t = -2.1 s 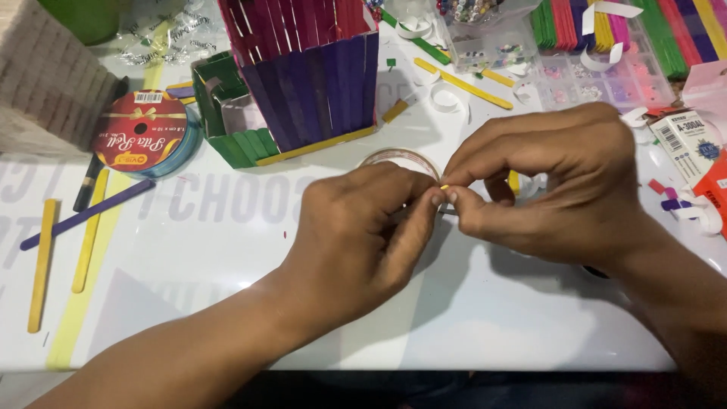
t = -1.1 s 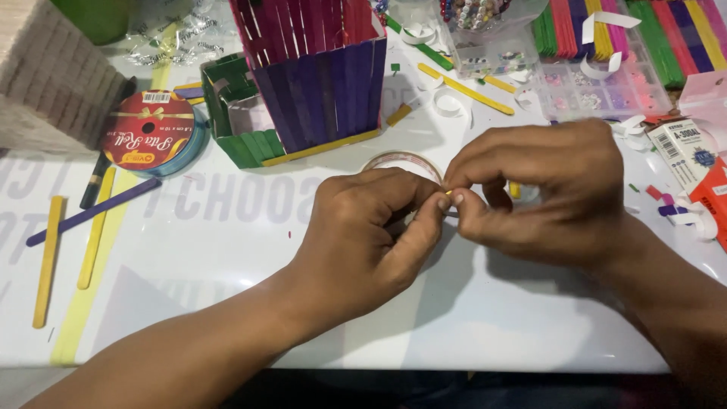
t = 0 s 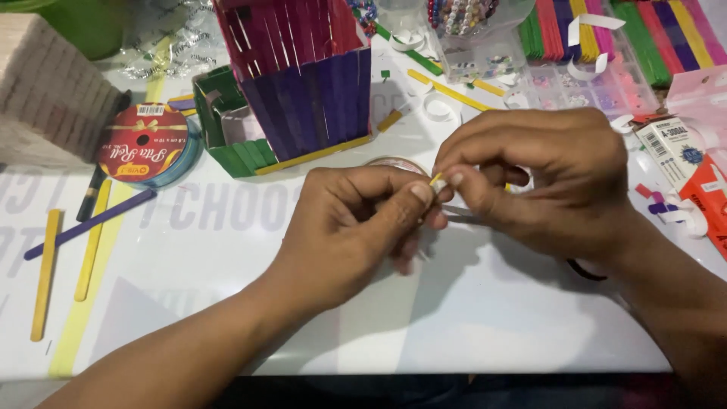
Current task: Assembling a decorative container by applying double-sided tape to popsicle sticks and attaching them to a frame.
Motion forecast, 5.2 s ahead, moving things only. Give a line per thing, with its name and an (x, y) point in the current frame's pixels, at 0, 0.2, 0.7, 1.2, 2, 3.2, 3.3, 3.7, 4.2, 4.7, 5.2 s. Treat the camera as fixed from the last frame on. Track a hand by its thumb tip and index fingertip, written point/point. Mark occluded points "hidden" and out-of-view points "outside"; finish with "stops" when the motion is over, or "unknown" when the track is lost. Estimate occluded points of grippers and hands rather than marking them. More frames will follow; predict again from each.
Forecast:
yellow popsicle stick: (433, 191) (426, 229) (424, 226) (423, 206) (347, 130) (368, 108) (342, 82) (352, 93) (341, 81) (320, 88) (316, 87)
colorful popsicle stick container: (298, 89) (298, 89) (298, 89) (298, 89) (298, 89) (298, 89) (298, 89) (298, 89) (270, 73) (289, 83) (290, 92)
white tape backing strip: hidden (430, 230) (429, 225) (434, 204) (523, 153) hidden hidden hidden hidden hidden hidden
left hand: (430, 189)/(443, 219) (438, 204)/(459, 198) (438, 205)/(453, 191) (424, 190)/(434, 171) (307, 105)/(329, 74) outside unknown
right hand: (443, 166)/(443, 171) (456, 146)/(447, 145) (446, 176)/(460, 175) (439, 215)/(455, 207) (540, 151)/(519, 138) (435, 88)/(433, 73) (407, 70)/(406, 57) (398, 72)/(404, 68) (385, 60)/(396, 65) (375, 64)/(386, 67) (378, 61)/(385, 71)

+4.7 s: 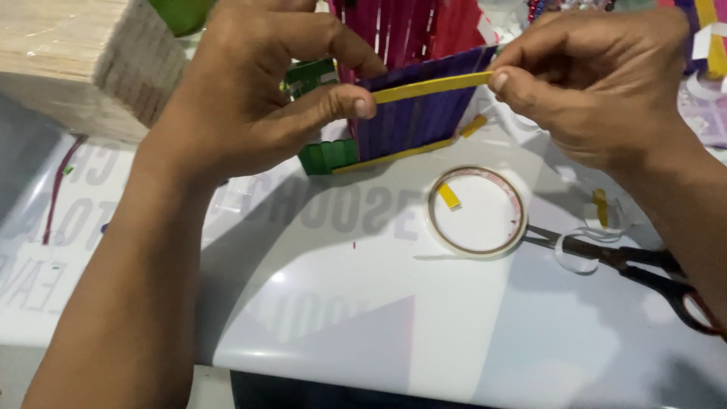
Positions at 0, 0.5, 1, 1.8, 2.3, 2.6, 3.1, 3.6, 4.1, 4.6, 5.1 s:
yellow popsicle stick: (432, 86) (423, 84) (425, 80) (428, 78) (400, 109) (379, 102) (398, 97) (415, 106) (362, 62) (439, 112) (398, 99)
colorful popsicle stick container: (411, 80) (403, 88) (408, 87) (419, 89) (404, 94) (404, 95) (420, 105) (426, 108) (424, 106) (427, 111) (420, 115)
left hand: (386, 102)/(373, 80) (378, 108)/(373, 74) (379, 96)/(370, 81) (385, 88)/(366, 87) (346, 96)/(347, 86) (339, 80)/(330, 71) (437, 127)/(405, 71) (441, 120)/(426, 71) (444, 102)/(438, 80) (454, 107)/(432, 94) (446, 93)/(421, 102)
right hand: (486, 63)/(500, 67) (488, 61)/(496, 72) (489, 59)/(495, 73) (490, 59)/(506, 66) (498, 65)/(508, 76) (475, 93)/(442, 74) (458, 61)/(443, 68) (441, 86)/(416, 61) (439, 81)/(415, 57) (433, 83)/(416, 56) (429, 91)/(417, 83)

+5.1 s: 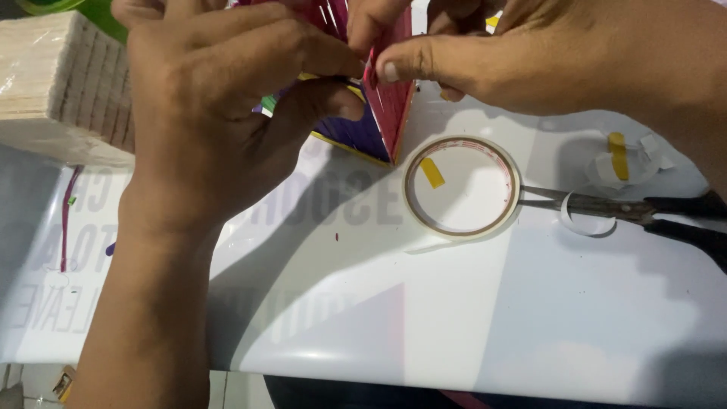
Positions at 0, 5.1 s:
colorful popsicle stick container: (369, 91) (361, 75)
left hand: (380, 62)/(352, 79) (274, 16)/(294, 29)

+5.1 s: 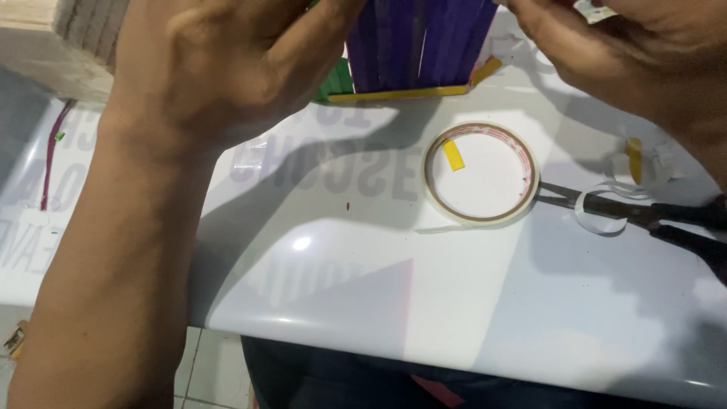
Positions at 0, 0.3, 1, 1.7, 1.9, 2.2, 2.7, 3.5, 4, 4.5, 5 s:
yellow popsicle stick: hidden outside outside outside outside outside (437, 20) (439, 32) (444, 9) (448, 1) outside
colorful popsicle stick container: (409, 45) (411, 36) outside outside outside outside outside outside outside outside outside
left hand: outside outside outside outside (337, 1)/outside (342, 0)/outside (337, 48)/(361, 20) (346, 51)/(362, 14) (337, 23)/outside (328, 28)/(368, 4) outside

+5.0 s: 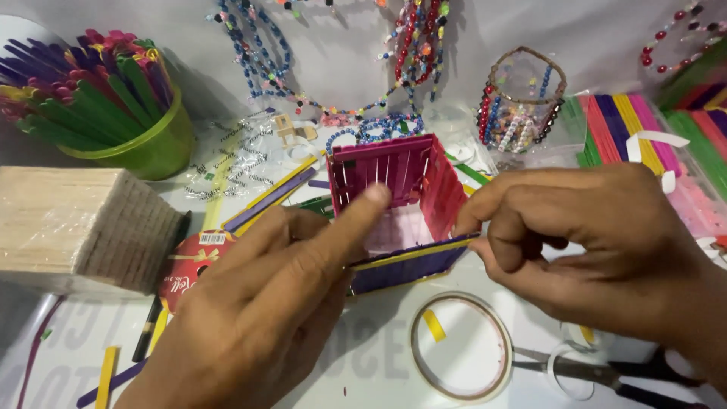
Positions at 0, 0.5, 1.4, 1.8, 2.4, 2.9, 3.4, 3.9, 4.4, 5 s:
yellow popsicle stick: (409, 254) (418, 254) (425, 257) (411, 288) (397, 300) (396, 301) (402, 299) (395, 297) (422, 290) (427, 287)
colorful popsicle stick container: (400, 216) (407, 227) (430, 231) (440, 257) (409, 257) (409, 260) (412, 256) (411, 256) (415, 267) (405, 269)
left hand: (353, 264)/(367, 195) (353, 261)/(379, 188) (396, 251)/(380, 250) (425, 298)/(410, 272) (411, 301)/(405, 283) (410, 306)/(398, 290) (411, 288)/(409, 280) (412, 310)/(404, 284) (439, 299)/(432, 241) (407, 301)/(368, 298)
right hand: (469, 244)/(534, 269) (484, 259)/(454, 207) (493, 276)/(458, 214) (449, 266)/(450, 251) (426, 268)/(419, 251) (422, 278)/(416, 266) (410, 272)/(418, 275) (417, 284)/(421, 282) (459, 276)/(458, 257) (464, 265)/(465, 259)

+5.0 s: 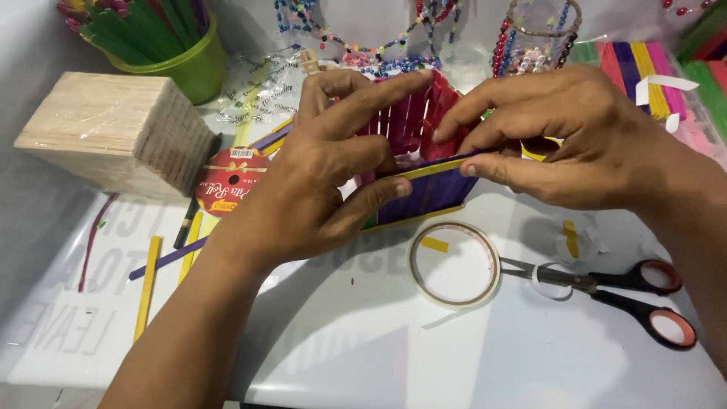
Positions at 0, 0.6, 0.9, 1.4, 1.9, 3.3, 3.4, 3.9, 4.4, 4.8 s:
yellow popsicle stick: (429, 170) (432, 163) (433, 169) (433, 153) (421, 155) hidden hidden hidden hidden hidden
colorful popsicle stick container: (411, 153) (416, 149) (419, 154) (404, 150) (385, 163) (374, 201) (381, 206) (395, 195) (400, 195) (385, 197)
left hand: (412, 177)/(378, 182) (398, 200)/(338, 18) (406, 203)/(336, 8) (412, 196)/(321, 21) (322, 156)/(322, 142) (346, 233)/(360, 70) (352, 237)/(360, 66) (366, 239)/(355, 46) (370, 240)/(344, 51) (344, 229)/(329, 47)
right hand: (463, 164)/(465, 158) (523, 169)/(504, 37) (461, 209)/(446, 81) (463, 178)/(460, 56) (498, 132)/(492, 55) (438, 229)/(425, 134) (442, 241)/(425, 112) (436, 232)/(432, 111) (460, 234)/(456, 103) (604, 137)/(579, 128)

